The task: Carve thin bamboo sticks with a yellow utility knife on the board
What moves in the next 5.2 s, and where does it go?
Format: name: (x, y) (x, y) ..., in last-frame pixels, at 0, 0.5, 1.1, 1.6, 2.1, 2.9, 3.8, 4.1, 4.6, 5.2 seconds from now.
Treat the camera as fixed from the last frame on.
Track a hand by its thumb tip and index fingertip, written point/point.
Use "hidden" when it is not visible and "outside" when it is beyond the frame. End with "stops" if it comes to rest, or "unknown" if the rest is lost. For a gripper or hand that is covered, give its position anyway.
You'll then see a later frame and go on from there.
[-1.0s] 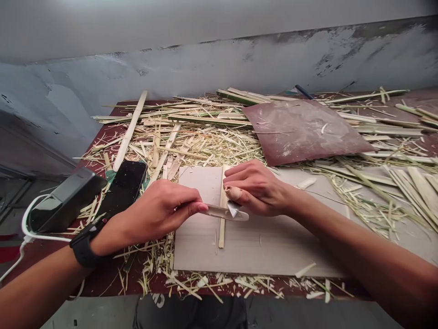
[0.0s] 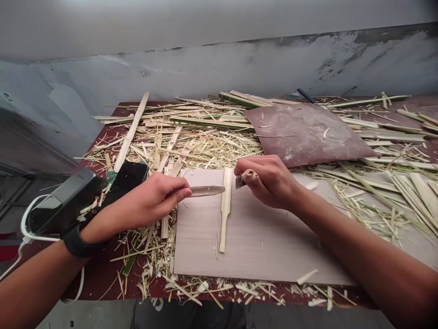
flat carved bamboo stick with rounded tip: (201, 191) (200, 184) (198, 181) (195, 183) (190, 179) (193, 172) (210, 186) (199, 181) (198, 186) (199, 188)
yellow utility knife: (241, 181) (235, 173) (232, 176) (227, 194) (230, 192) (236, 182) (226, 184) (221, 194) (217, 199) (218, 196)
left hand: (189, 191)/(183, 203) (191, 190)/(193, 202) (196, 189)/(199, 176) (190, 190)/(197, 174) (193, 188)/(192, 166) (194, 183)/(191, 175) (206, 211)/(207, 181) (209, 202)/(197, 196) (213, 205)/(194, 201) (214, 204)/(195, 201)
right hand: (245, 174)/(244, 184) (237, 170)/(238, 175) (225, 183)/(229, 179) (224, 191)/(230, 186) (224, 199)/(236, 192) (226, 193)/(240, 186) (220, 193)/(231, 187) (215, 200)/(228, 197) (212, 204)/(226, 203) (213, 200)/(227, 196)

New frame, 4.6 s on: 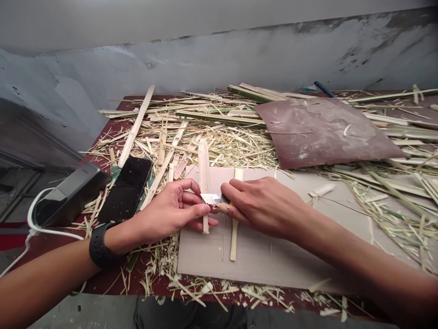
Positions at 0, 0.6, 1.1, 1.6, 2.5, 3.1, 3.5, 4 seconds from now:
yellow utility knife: (223, 198) (225, 195) (225, 192) (221, 188) (223, 192) stops
left hand: (221, 205)/(200, 199) (221, 204)/(201, 200) (217, 203)/(199, 200) (216, 197)/(196, 194) (217, 200)/(200, 195) (217, 202)/(201, 196) (220, 204)/(201, 197) (221, 203)/(201, 199)
right hand: (218, 204)/(233, 202) (220, 199)/(234, 195) (221, 196)/(236, 189) (214, 192)/(229, 191) (218, 195)/(233, 196) stops

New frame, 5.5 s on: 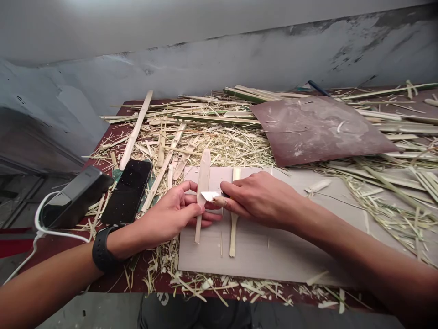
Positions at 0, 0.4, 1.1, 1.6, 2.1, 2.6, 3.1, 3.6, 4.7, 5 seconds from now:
flat carved bamboo stick with rounded tip: (203, 192) (202, 192) (201, 189) (201, 189) (208, 181) (205, 182) (203, 181) (195, 178) stops
yellow utility knife: (222, 196) (222, 194) (224, 186) (228, 176) (220, 187) (221, 187) (224, 181) (219, 173) (225, 173) (225, 172)
left hand: (209, 205)/(209, 195) (209, 199)/(205, 196) (212, 196)/(203, 194) (208, 194)/(200, 190) (207, 189)/(205, 202) (205, 190)/(206, 206) (203, 186)/(209, 198) (197, 184)/(204, 196) stops
right hand: (217, 199)/(234, 199) (217, 196)/(234, 195) (219, 189)/(234, 187) (222, 179)/(240, 179) (214, 192)/(231, 191) (213, 191)/(231, 190) (215, 187)/(235, 185) (221, 171)/(238, 173) (217, 178)/(235, 177) (216, 177)/(232, 175)

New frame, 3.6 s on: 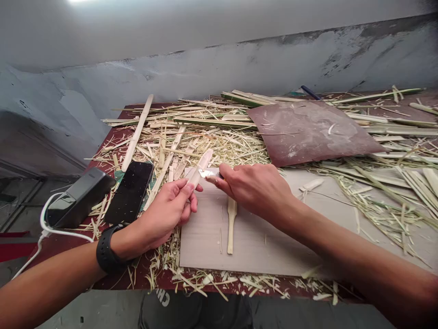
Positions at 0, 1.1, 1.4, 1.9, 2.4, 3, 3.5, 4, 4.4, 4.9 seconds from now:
flat carved bamboo stick with rounded tip: (195, 178) (199, 178) (198, 178) (203, 181) (203, 180) (199, 175) (200, 179) (197, 176) (199, 183) (201, 184)
yellow utility knife: (218, 174) (223, 174) (223, 172) (227, 168) (227, 172) (229, 157) (228, 168) (231, 162) (219, 189) (217, 193)
left hand: (197, 184)/(203, 195) (198, 184)/(204, 197) (197, 182)/(203, 194) (200, 187)/(207, 201) (202, 186)/(205, 200) (199, 183)/(201, 199) (198, 184)/(204, 198) (197, 186)/(205, 190) (208, 191)/(205, 199) (209, 193)/(205, 203)
right hand: (220, 171)/(235, 173) (216, 178)/(233, 177) (215, 178)/(230, 176) (218, 170)/(235, 176) (219, 177)/(236, 177) (230, 158)/(245, 163) (219, 173)/(234, 177) (228, 164)/(241, 171) (214, 190)/(230, 193) (213, 196)/(228, 195)

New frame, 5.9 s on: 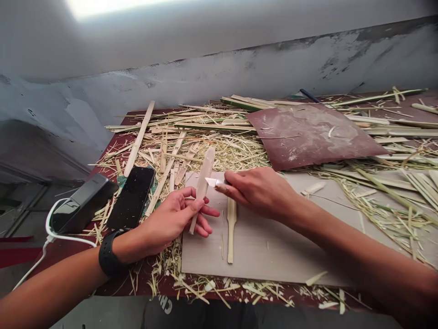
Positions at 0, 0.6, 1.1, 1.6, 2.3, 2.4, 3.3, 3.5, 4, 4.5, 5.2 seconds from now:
flat carved bamboo stick with rounded tip: (203, 186) (201, 187) (201, 189) (203, 191) (208, 195) (208, 195) (210, 193) (214, 188) (216, 202) (210, 197) (207, 191)
yellow utility knife: (223, 183) (219, 195) (219, 194) (220, 187) (224, 188) (225, 187) (240, 158) (247, 151) (238, 186) (230, 184) (227, 184)
left hand: (212, 196)/(204, 204) (216, 199)/(209, 205) (215, 199)/(200, 209) (219, 206)/(210, 212) (218, 203)/(212, 216) (218, 203)/(212, 215) (217, 204)/(212, 215) (210, 202)/(207, 215) (202, 205)/(202, 206) (197, 200)/(199, 200) (195, 192)/(197, 196)
right hand: (217, 186)/(233, 189) (215, 196)/(231, 198) (214, 197)/(231, 196) (217, 188)/(233, 188) (218, 191)/(234, 194) (219, 189)/(234, 193) (236, 158)/(254, 168) (244, 152)/(262, 162) (229, 196)/(235, 185) (226, 190)/(231, 183) (230, 188)/(229, 182)

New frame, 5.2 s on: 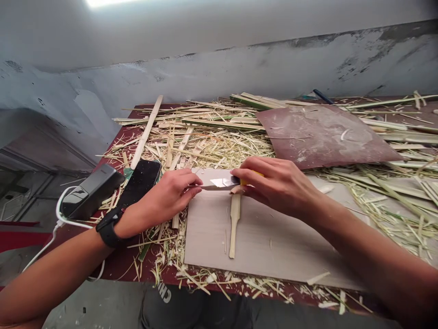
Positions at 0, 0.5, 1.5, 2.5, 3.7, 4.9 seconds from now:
flat carved bamboo stick with rounded tip: (214, 187) (206, 184) (210, 209) (200, 198) (198, 199) (204, 205)
yellow utility knife: (234, 181) (230, 180) (227, 195) (230, 200) (221, 209) (218, 200)
left hand: (201, 187)/(203, 191) (200, 187)/(200, 184) (205, 179)/(206, 188) (197, 163)/(193, 174) (200, 164)/(193, 175) (209, 173)/(202, 183)
right hand: (237, 185)/(236, 179) (228, 189)/(232, 179) (227, 195)/(230, 192) (227, 192)/(244, 196) (218, 200)/(236, 202) (217, 192)/(236, 198)

